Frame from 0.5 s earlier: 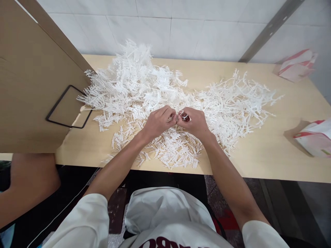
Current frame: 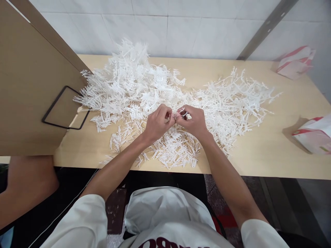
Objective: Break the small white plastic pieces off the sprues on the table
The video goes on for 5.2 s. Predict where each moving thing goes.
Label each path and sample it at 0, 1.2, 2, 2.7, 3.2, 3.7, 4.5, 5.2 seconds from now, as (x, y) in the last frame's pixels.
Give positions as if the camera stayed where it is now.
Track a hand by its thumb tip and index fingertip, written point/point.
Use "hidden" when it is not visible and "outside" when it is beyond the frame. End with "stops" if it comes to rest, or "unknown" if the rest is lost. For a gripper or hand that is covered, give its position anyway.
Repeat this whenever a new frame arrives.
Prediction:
white branched plastic sprue: (182, 114) (182, 109) (180, 108) (181, 111) (183, 107) (182, 109) (181, 117) (183, 108)
left hand: (173, 114)/(171, 115) (161, 107)/(164, 107) (175, 111)/(174, 110) (176, 114)/(173, 114) (161, 104)/(165, 104) (177, 112)/(178, 110) (164, 106)/(164, 110) (175, 113)/(175, 112)
right hand: (176, 114)/(179, 118) (176, 109)/(173, 108) (176, 111)/(178, 105) (174, 115)/(176, 118) (176, 109)/(176, 112) (175, 112)/(178, 114) (174, 117)/(177, 120) (177, 110)/(178, 113)

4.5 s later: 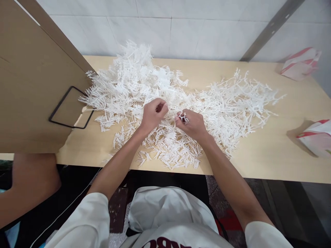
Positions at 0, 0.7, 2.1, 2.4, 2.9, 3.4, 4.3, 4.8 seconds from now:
white branched plastic sprue: (183, 118) (185, 109) (185, 104) (183, 110) (186, 107) (187, 108) (190, 109) (182, 115)
left hand: (167, 107)/(166, 110) (177, 114)/(177, 112) (177, 109)/(175, 106) (177, 110)/(172, 104) (177, 110)/(175, 108) (176, 112)/(177, 109) (178, 114)/(177, 113) (169, 113)/(168, 114)
right hand: (176, 118)/(179, 121) (179, 110)/(180, 114) (188, 104)/(190, 103) (178, 109)/(181, 110) (179, 109)/(183, 105) (178, 110)/(184, 106) (178, 113)/(186, 106) (175, 117)/(176, 111)

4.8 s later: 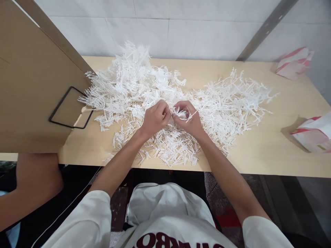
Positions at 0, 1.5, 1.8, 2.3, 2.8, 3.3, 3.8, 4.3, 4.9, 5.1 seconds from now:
left hand: (168, 112)/(168, 113) (171, 116)/(175, 109) (170, 115)/(174, 112) (173, 111)/(177, 108) (170, 113)/(172, 113) (169, 112)/(171, 114) (167, 111)/(168, 113) (178, 112)/(178, 109) (172, 107)/(175, 108) (176, 110)/(175, 110)
right hand: (174, 116)/(175, 110) (177, 117)/(172, 103) (176, 118)/(173, 104) (175, 113)/(179, 94) (175, 118)/(172, 100) (177, 116)/(172, 98) (178, 118)/(169, 103) (174, 114)/(179, 94) (175, 114)/(182, 92) (178, 112)/(183, 92)

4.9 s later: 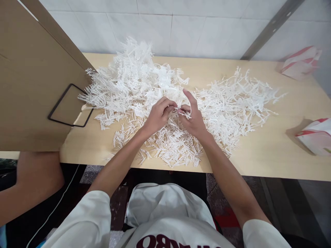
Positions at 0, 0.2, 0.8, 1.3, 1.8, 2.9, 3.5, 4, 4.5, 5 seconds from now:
white branched plastic sprue: (183, 112) (185, 109) (185, 113) (185, 112) (185, 115) (183, 121) (194, 109) (191, 105) (192, 108) (192, 110)
left hand: (174, 106)/(177, 107) (178, 109)/(177, 109) (175, 113)/(176, 113) (178, 110)/(178, 108) (180, 111)/(179, 113) (171, 108)/(168, 113) (181, 114)/(183, 101) (181, 113)/(179, 108) (179, 107)/(173, 108) (180, 108)/(176, 108)
right hand: (178, 113)/(184, 90) (180, 111)/(186, 91) (178, 114)/(177, 98) (178, 113)/(179, 96) (178, 116)/(176, 101) (176, 118)/(171, 110) (184, 105)/(184, 102) (188, 101)/(188, 106) (179, 109)/(180, 100) (179, 108)/(179, 109)

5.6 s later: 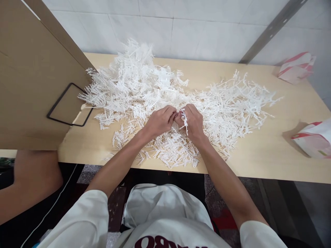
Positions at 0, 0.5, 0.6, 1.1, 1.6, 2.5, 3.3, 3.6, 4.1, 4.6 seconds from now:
white branched plastic sprue: (184, 118) (179, 122) (180, 120) (190, 107) (192, 109) (189, 118) (195, 110) (192, 112) (183, 119) (185, 118)
left hand: (175, 114)/(175, 115) (169, 117)/(174, 118) (170, 116)/(174, 117) (176, 109)/(175, 109) (181, 111)/(179, 111) (176, 113)/(175, 114) (177, 114)/(179, 108) (179, 112)/(178, 114) (175, 112)/(171, 119) (174, 112)/(172, 115)
right hand: (179, 113)/(180, 119) (178, 115)/(177, 120) (178, 115)/(178, 119) (185, 103)/(180, 104) (184, 104)/(183, 108) (176, 112)/(178, 116) (184, 105)/(182, 109) (181, 107)/(179, 111) (177, 113)/(176, 113) (175, 113)/(175, 114)

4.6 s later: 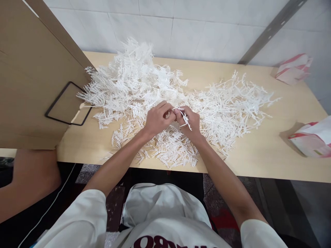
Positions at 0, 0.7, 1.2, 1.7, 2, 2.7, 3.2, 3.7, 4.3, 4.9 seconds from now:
white branched plastic sprue: (184, 117) (183, 117) (190, 107) (187, 109) (187, 109) (181, 113) (184, 112) (181, 112) (189, 108) (181, 114)
left hand: (173, 111)/(171, 114) (174, 110)/(172, 113) (176, 111)/(177, 106) (177, 108)/(177, 109) (176, 109)/(175, 111) (171, 113)/(171, 115) (172, 114)/(172, 115) (168, 112)/(170, 116) (178, 109)/(177, 109) (172, 113)/(167, 115)
right hand: (175, 112)/(175, 113) (178, 110)/(178, 113) (180, 106)/(180, 104) (179, 107)/(178, 106) (179, 106)/(179, 107) (175, 111)/(173, 111) (176, 110)/(175, 110) (176, 112)/(174, 111) (179, 106)/(181, 106) (172, 113)/(174, 112)

